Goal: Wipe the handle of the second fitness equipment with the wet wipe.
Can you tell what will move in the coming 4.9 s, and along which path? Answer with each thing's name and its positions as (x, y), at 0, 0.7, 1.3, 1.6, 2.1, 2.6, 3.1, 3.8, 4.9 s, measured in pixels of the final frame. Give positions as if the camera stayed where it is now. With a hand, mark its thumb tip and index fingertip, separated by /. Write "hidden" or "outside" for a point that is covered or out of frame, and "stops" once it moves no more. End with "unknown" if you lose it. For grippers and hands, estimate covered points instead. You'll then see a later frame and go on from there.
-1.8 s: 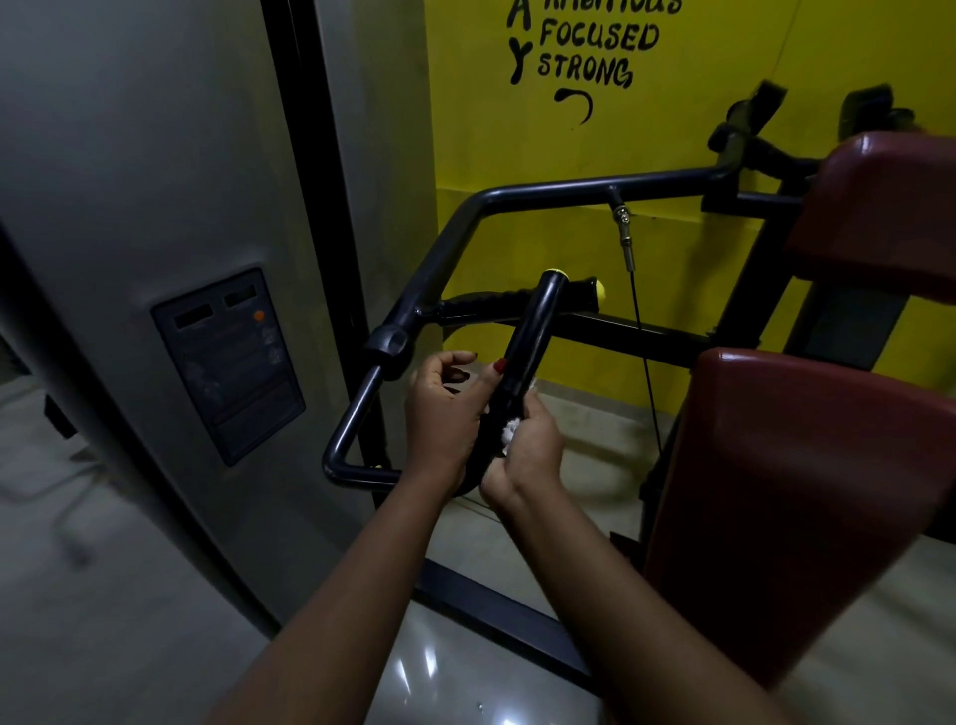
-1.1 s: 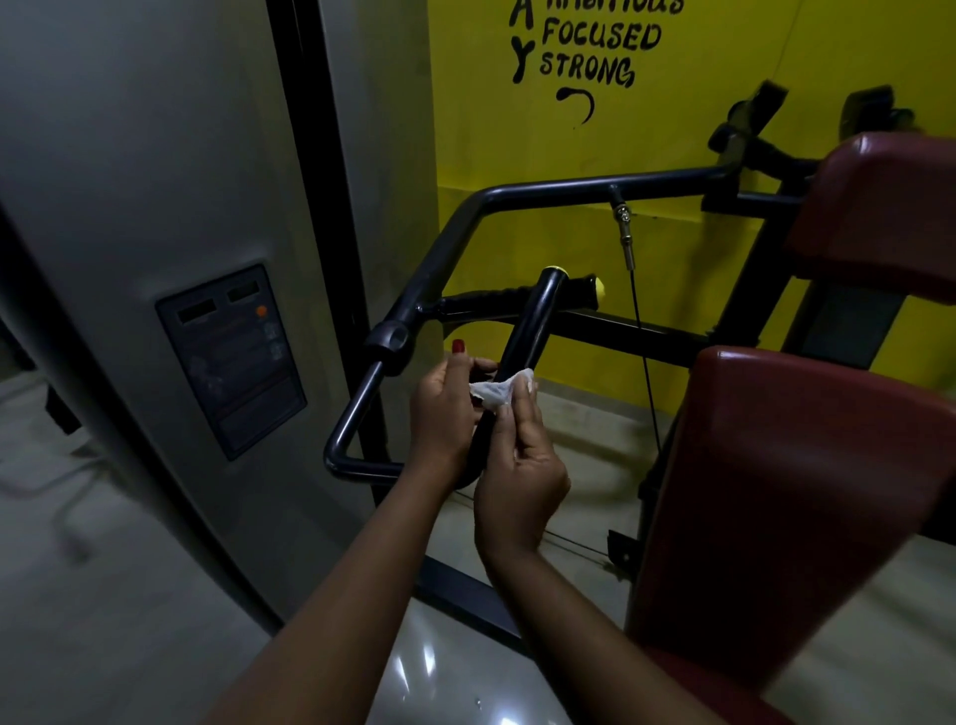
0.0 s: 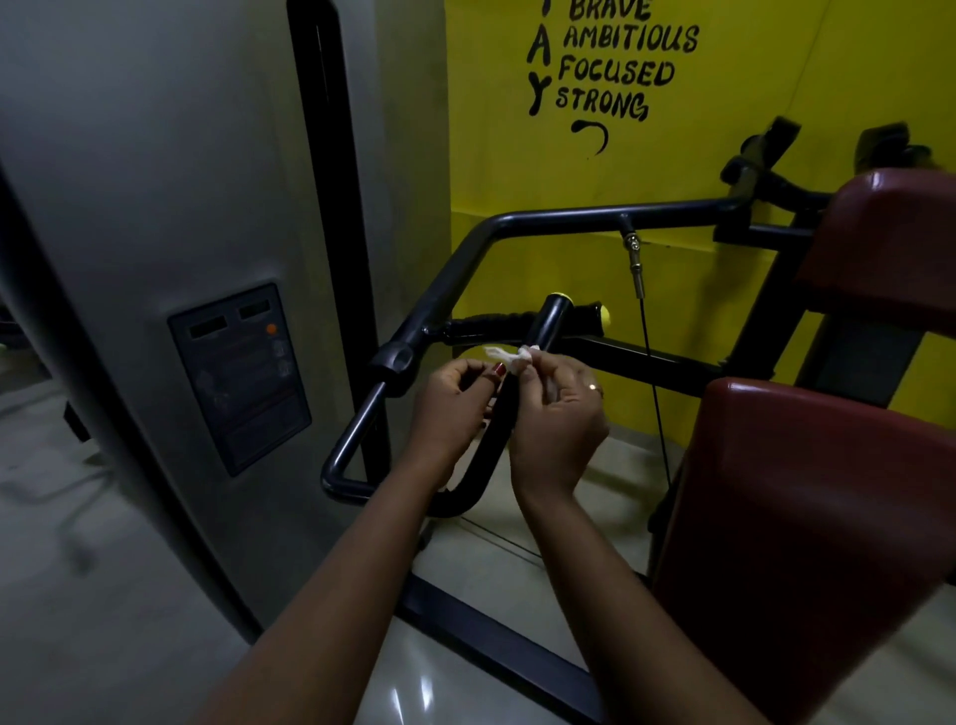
white wet wipe: (511, 357) (423, 313) (412, 323) (406, 327) (396, 335) (422, 309) (435, 315) (464, 333) (474, 326)
left hand: (497, 364)/(504, 371) (413, 313)/(416, 315) (414, 312)/(416, 308) (411, 311)/(418, 306) (409, 309)/(416, 307) (409, 311)/(416, 296) (407, 312)/(420, 292) (408, 319)/(437, 321) (434, 330)/(453, 329)
right hand: (522, 361)/(523, 348) (441, 304)/(440, 305) (419, 316)/(439, 265) (419, 306)/(440, 280) (400, 337)/(401, 332) (422, 306)/(429, 311) (432, 306)/(450, 311) (453, 343)/(455, 334) (477, 322)/(485, 319)

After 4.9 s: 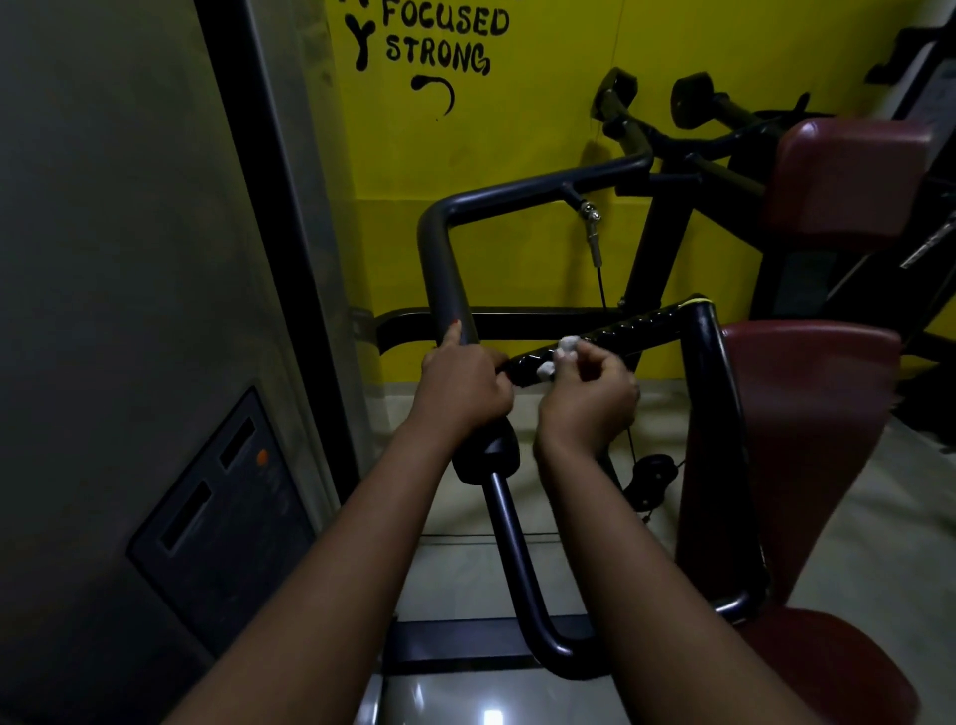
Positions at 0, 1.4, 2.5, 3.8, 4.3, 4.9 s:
white wet wipe: (560, 356) hidden (562, 336) (571, 339) (625, 358) (570, 344)
left hand: (495, 373)/(504, 362) (509, 380)/(507, 356) (513, 377)/(529, 346) (513, 380)/(528, 338) (528, 364)/(530, 339) (524, 366)/(527, 340)
right hand: (566, 350)/(573, 343) (530, 340)/(538, 336) (565, 354)/(557, 339) (570, 391)/(570, 372) (599, 367)/(613, 358) (593, 351)/(589, 331)

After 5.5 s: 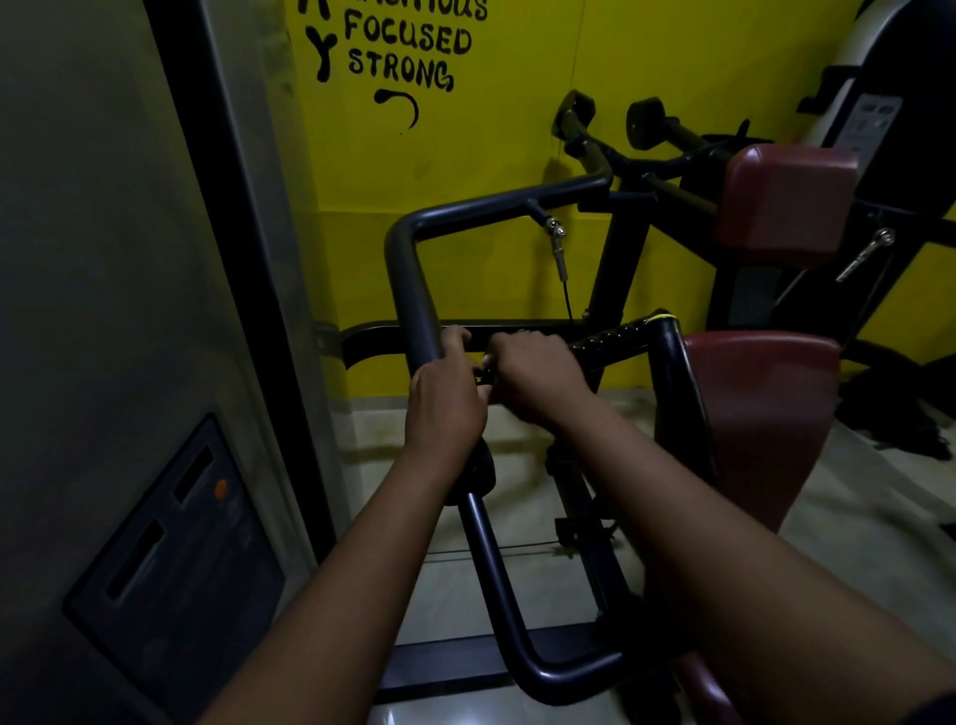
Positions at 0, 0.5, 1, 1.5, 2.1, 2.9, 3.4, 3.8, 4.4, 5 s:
white wet wipe: (530, 353) (519, 349) (555, 347) (583, 340) (560, 353) (572, 387) (563, 347) (612, 360) (605, 354) (599, 347)
left hand: (482, 384)/(462, 325) (503, 387)/(487, 340) (508, 359)/(512, 351) (526, 372)/(534, 346) (524, 376)/(533, 345) (510, 371)/(528, 339) (498, 372)/(530, 337) (508, 370)/(531, 338) (546, 388)/(533, 367) (574, 372)/(567, 346)
right hand: (485, 366)/(490, 353) (523, 346)/(530, 351) (569, 371)/(570, 362) (583, 376)/(582, 344) (559, 406)/(567, 353) (562, 386)/(574, 380) (590, 393)/(594, 374) (614, 363)/(606, 363) (543, 355)/(540, 348) (612, 314)/(606, 337)

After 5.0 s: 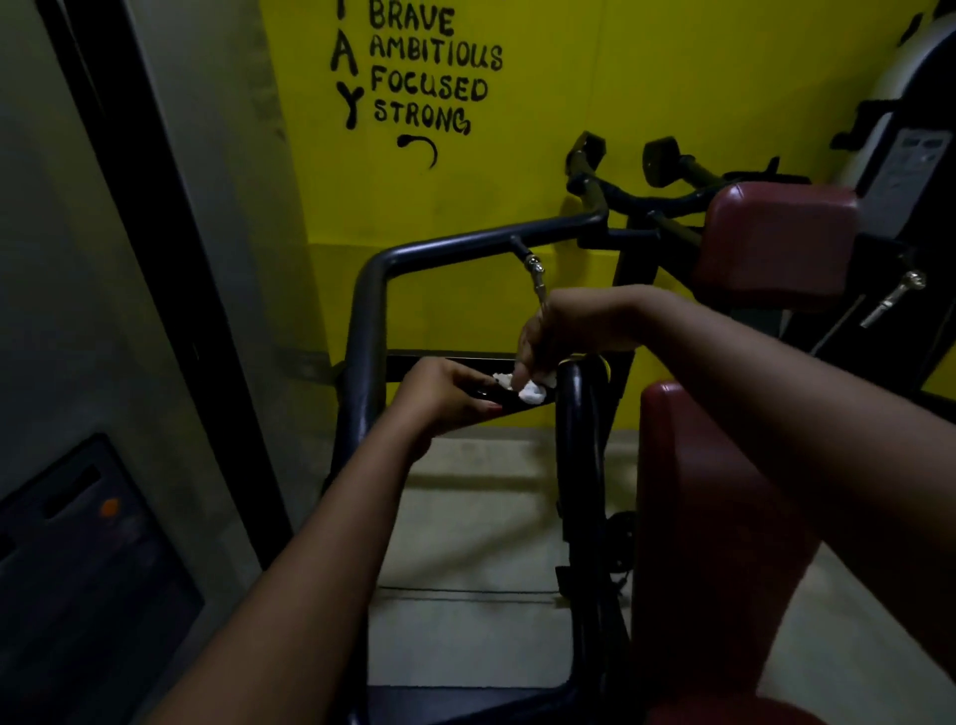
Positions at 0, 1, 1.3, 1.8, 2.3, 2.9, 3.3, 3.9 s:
white wet wipe: (523, 389) (536, 364) (518, 368) (563, 362) (560, 375) (511, 385) (570, 410) (520, 381)
left hand: (496, 413)/(497, 386) (481, 415)/(484, 390) (482, 416)/(497, 379) (519, 384)/(503, 387) (484, 335)/(505, 392) (465, 313)/(499, 391) (483, 338)/(494, 391) (481, 334)/(497, 391)
right hand: (540, 355)/(530, 378) (549, 360)/(533, 369) (536, 394)/(535, 386) (582, 392)/(564, 385) (559, 359)/(555, 365) (536, 369)/(533, 377) (564, 372)/(564, 377) (551, 412)/(520, 404)

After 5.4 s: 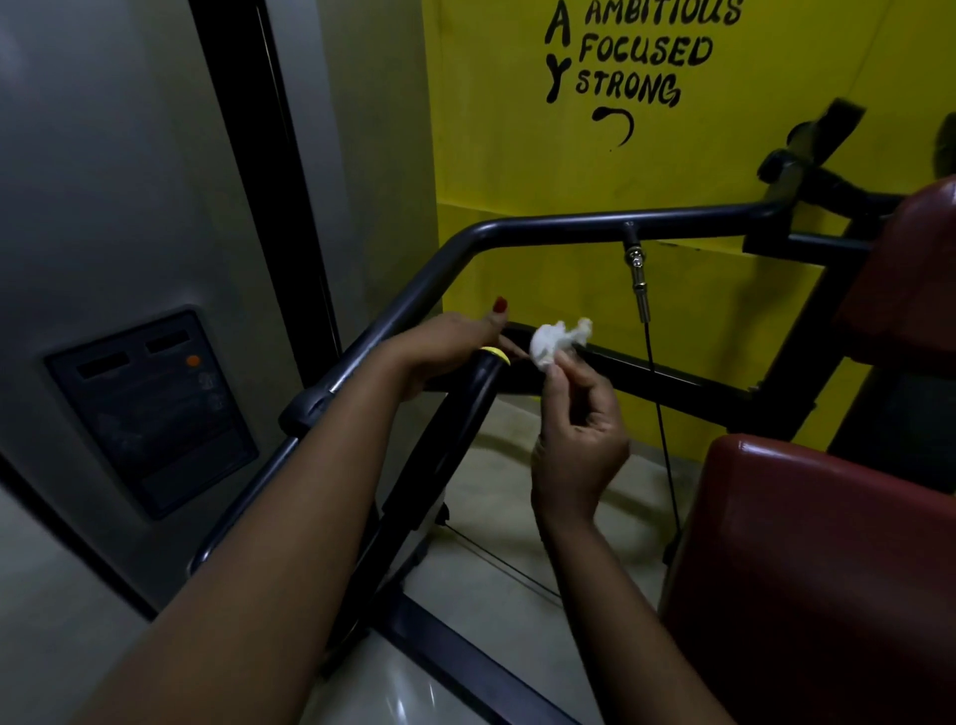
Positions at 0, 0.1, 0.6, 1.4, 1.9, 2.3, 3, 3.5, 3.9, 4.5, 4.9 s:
white wet wipe: (556, 341) (530, 341) (553, 355) (578, 380) (566, 396) (549, 351) (553, 391) (835, 639) hidden hidden hidden
left hand: (512, 313)/(519, 363) (519, 303)/(523, 364) (529, 279)/(523, 368) (528, 277)/(525, 369) (514, 274)/(524, 363) (516, 276)/(511, 336) (522, 408)/(542, 366) (803, 605)/(816, 604) unknown
right hand: (556, 368)/(554, 353) (561, 353)/(550, 347) (540, 389)/(535, 374) (552, 396)/(577, 375) (551, 391)/(562, 365) (558, 391)/(550, 345) (530, 410)/(552, 401) (838, 647)/(849, 599) unknown

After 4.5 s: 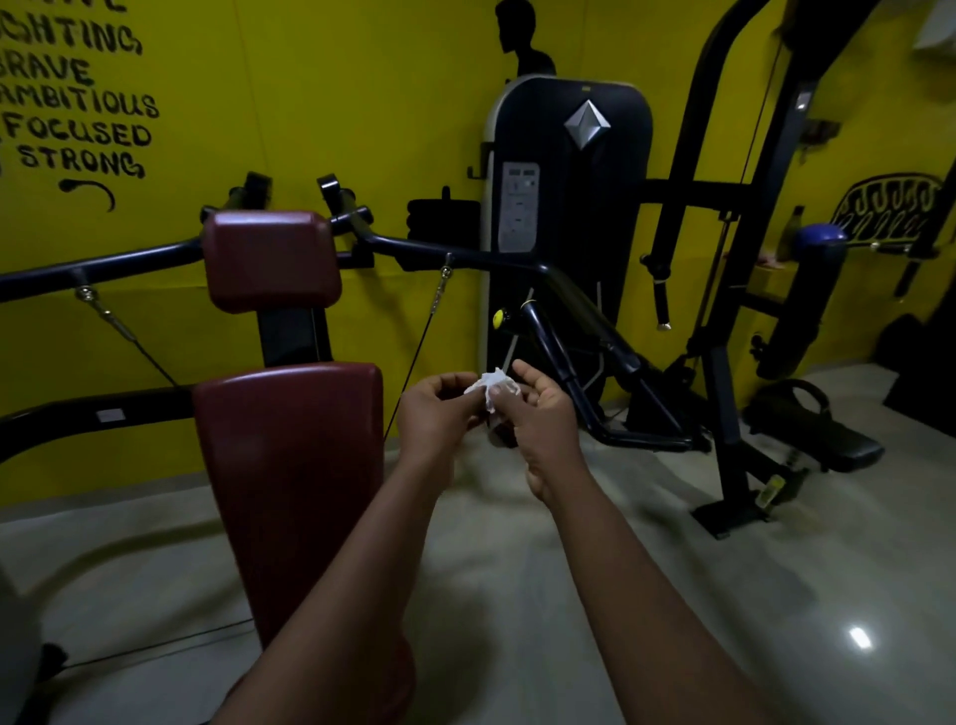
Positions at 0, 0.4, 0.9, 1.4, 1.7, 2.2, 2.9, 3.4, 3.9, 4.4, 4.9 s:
white wet wipe: (493, 387) (520, 318) (492, 310) (492, 342) (497, 309) (501, 309) (506, 309) (488, 349) (499, 302) (538, 323) (544, 324)
left hand: (489, 391)/(480, 386) (503, 320)/(505, 318) (476, 322)/(481, 316) (472, 313)/(483, 314) (486, 307)/(486, 309) (499, 295)/(504, 309) (499, 324)/(495, 314) (499, 325)/(473, 300) (498, 326)/(481, 300) (502, 310)/(498, 312) (506, 308)/(497, 312)
right hand: (492, 391)/(514, 366) (517, 318)/(524, 298) (500, 307)/(485, 302) (483, 330)/(487, 341) (509, 312)/(499, 309) (533, 351)/(521, 350) (514, 313)/(503, 312) (497, 330)/(500, 338) (515, 316)/(501, 310) (541, 335)/(535, 327) (549, 328)/(541, 316)

